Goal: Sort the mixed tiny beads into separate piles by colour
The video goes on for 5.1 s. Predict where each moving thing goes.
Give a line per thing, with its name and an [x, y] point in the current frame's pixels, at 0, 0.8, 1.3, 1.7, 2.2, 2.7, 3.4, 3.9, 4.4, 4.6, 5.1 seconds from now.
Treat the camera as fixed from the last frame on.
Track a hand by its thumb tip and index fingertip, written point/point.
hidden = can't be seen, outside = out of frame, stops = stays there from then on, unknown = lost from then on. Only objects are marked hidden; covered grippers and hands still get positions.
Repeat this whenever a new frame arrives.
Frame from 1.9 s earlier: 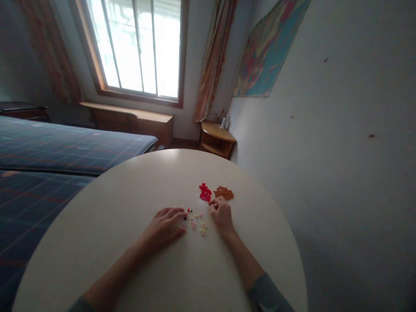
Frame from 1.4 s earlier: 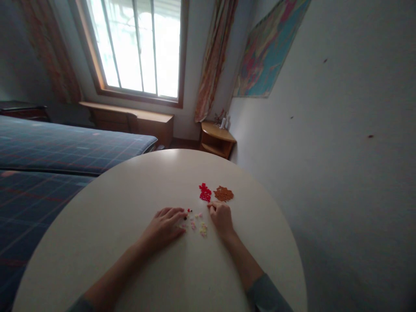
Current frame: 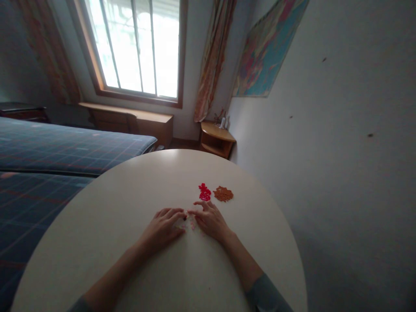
red bead: [188, 211] [194, 216] [196, 218] [195, 216] [198, 214] [208, 203] [208, 204] [208, 204] [206, 202] hidden hidden
right hand: [197, 217]/[188, 212] [197, 216]/[194, 217] [200, 210]/[199, 210] [197, 217]/[194, 217] [199, 214]/[197, 215] [210, 205]/[207, 206] [214, 205]/[207, 205] [213, 205]/[206, 204] [211, 205]/[205, 204] [211, 205]/[205, 202] [197, 221]/[196, 220]

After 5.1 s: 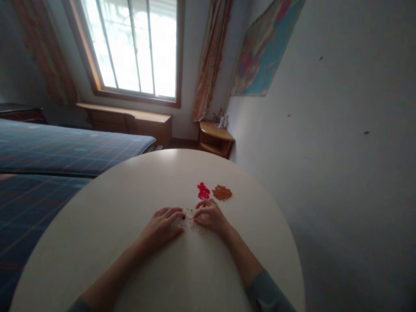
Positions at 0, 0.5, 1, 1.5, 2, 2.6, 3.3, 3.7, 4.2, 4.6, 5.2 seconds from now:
small red bead: [194, 218] [194, 218] [199, 209] [205, 204] [207, 205] [206, 203] hidden hidden hidden hidden hidden
right hand: [196, 220]/[194, 219] [195, 219]/[195, 219] [200, 209]/[200, 209] [207, 205]/[205, 205] [212, 204]/[206, 207] [211, 204]/[205, 204] [204, 208]/[196, 206] [190, 218]/[182, 217] [191, 218]/[185, 220] [195, 217]/[189, 219] [193, 215]/[191, 217]

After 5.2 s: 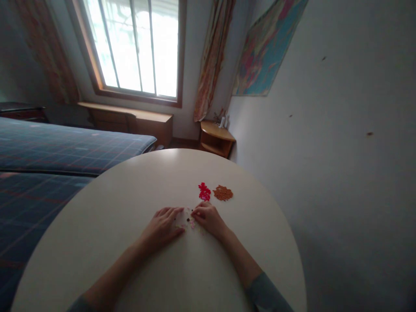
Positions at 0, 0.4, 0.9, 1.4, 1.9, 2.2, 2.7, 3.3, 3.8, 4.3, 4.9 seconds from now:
dark red bead: [192, 215] [193, 215] [206, 202] [206, 206] [207, 205] [206, 203] hidden hidden hidden hidden hidden
pile of mixed-colour beads: [188, 221] [188, 221] [188, 221] [188, 221] [188, 221] [188, 221] [188, 221] [179, 209] [176, 212] [178, 211] [180, 217]
left hand: [180, 228]/[184, 211] [180, 228]/[184, 211] [181, 228]/[184, 211] [180, 228]/[184, 212] [180, 227]/[184, 212] [180, 229]/[184, 212] [171, 229]/[162, 200] [180, 233]/[176, 207] [181, 234]/[178, 208] [188, 236]/[185, 206] [180, 231]/[187, 209]
right hand: [194, 215]/[192, 217] [195, 215]/[192, 216] [208, 205]/[204, 206] [210, 204]/[206, 204] [211, 206]/[205, 206] [211, 205]/[205, 205] [207, 220]/[207, 208] [184, 231]/[193, 209] [181, 231]/[185, 209] [185, 223]/[184, 209] [194, 228]/[190, 223]

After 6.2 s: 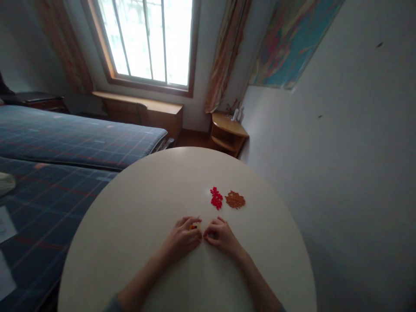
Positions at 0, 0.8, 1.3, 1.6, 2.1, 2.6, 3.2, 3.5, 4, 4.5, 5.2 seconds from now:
left hand: [198, 239]/[201, 240] [196, 233]/[200, 233] [196, 232]/[198, 233] [195, 233]/[197, 234] [195, 234]/[193, 235] [194, 232]/[194, 234] [194, 229]/[192, 230] [193, 227]/[190, 227] [193, 227]/[189, 227] [189, 223]/[189, 225] [191, 222]/[188, 225]
right hand: [206, 237]/[203, 238] [212, 225]/[211, 221] [210, 223]/[208, 223] [209, 224]/[208, 225] [210, 224]/[208, 225] [209, 225]/[208, 227] [210, 223]/[209, 224] [212, 222]/[211, 222] [211, 222]/[209, 222] [210, 220]/[207, 220] [208, 219]/[205, 218]

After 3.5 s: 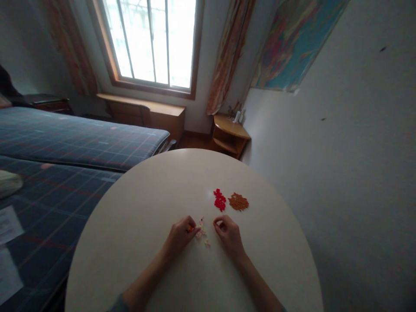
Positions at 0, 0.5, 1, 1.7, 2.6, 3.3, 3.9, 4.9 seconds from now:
pale yellow bead: hidden hidden hidden hidden [208, 219] [208, 222] [212, 208] [204, 194]
left hand: [197, 228]/[194, 229] [197, 229]/[193, 229] [193, 225]/[192, 227] [195, 224]/[192, 227] [193, 223]/[195, 219] [195, 223]/[194, 224] stops
right hand: [216, 224]/[214, 224] [215, 224]/[213, 224] [214, 222]/[211, 222] [212, 221]/[209, 220] [211, 220]/[207, 220] [210, 221]/[208, 223] [213, 208]/[211, 209] [206, 195]/[206, 195]

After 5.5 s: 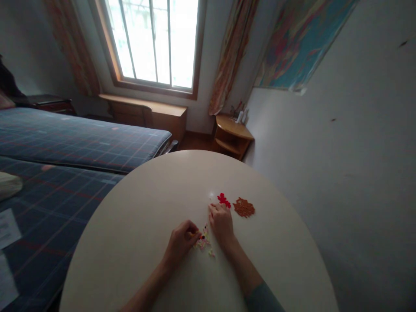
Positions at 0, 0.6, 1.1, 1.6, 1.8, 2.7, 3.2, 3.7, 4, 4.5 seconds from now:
yellow bead: hidden hidden hidden [198, 232] [213, 214] [208, 203] [208, 202] stops
left hand: [198, 233]/[196, 235] [198, 233]/[196, 234] [198, 231]/[194, 232] [199, 233]/[194, 234] [196, 232]/[195, 230] [201, 245]/[204, 240] [200, 241]/[203, 242] [201, 244]/[204, 239] [201, 245]/[209, 237] [202, 244]/[208, 245]
right hand: [212, 212]/[207, 206] [210, 205]/[207, 201] [203, 229]/[200, 226] [199, 231]/[199, 233] [214, 213]/[213, 214] [211, 204]/[210, 202] [211, 208]/[207, 202] [214, 220]/[208, 216] [211, 241]/[210, 243] [211, 244]/[210, 245]

